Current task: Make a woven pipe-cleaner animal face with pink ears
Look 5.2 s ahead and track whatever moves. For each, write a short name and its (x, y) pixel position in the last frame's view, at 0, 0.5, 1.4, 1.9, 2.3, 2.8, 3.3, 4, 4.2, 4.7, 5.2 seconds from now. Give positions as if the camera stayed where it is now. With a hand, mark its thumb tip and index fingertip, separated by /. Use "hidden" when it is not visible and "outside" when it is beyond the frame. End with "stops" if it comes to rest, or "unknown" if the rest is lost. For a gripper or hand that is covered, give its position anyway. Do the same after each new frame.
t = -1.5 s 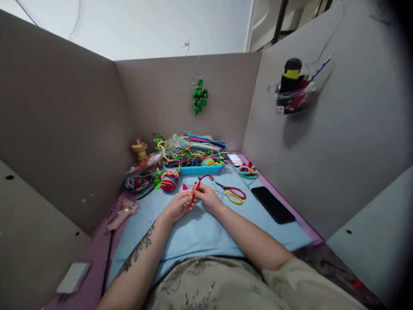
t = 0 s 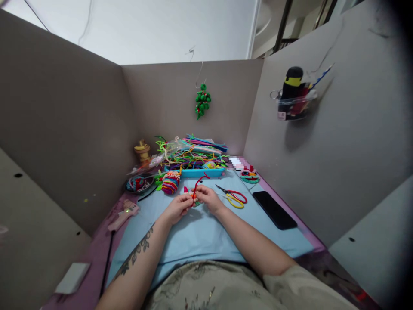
red pipe cleaner: (196, 188) (201, 193) (192, 192) (187, 192) (192, 190) (195, 190) (189, 193) (193, 197) stops
left hand: (195, 201)/(192, 204) (193, 197)/(193, 199) (197, 203)/(199, 205) (192, 198)/(192, 201) (194, 201)/(195, 203) (192, 197)/(193, 198) (188, 194)/(187, 191) (189, 199)/(193, 196) (190, 200)/(193, 199) (190, 199)/(193, 200) (187, 196)/(188, 198)

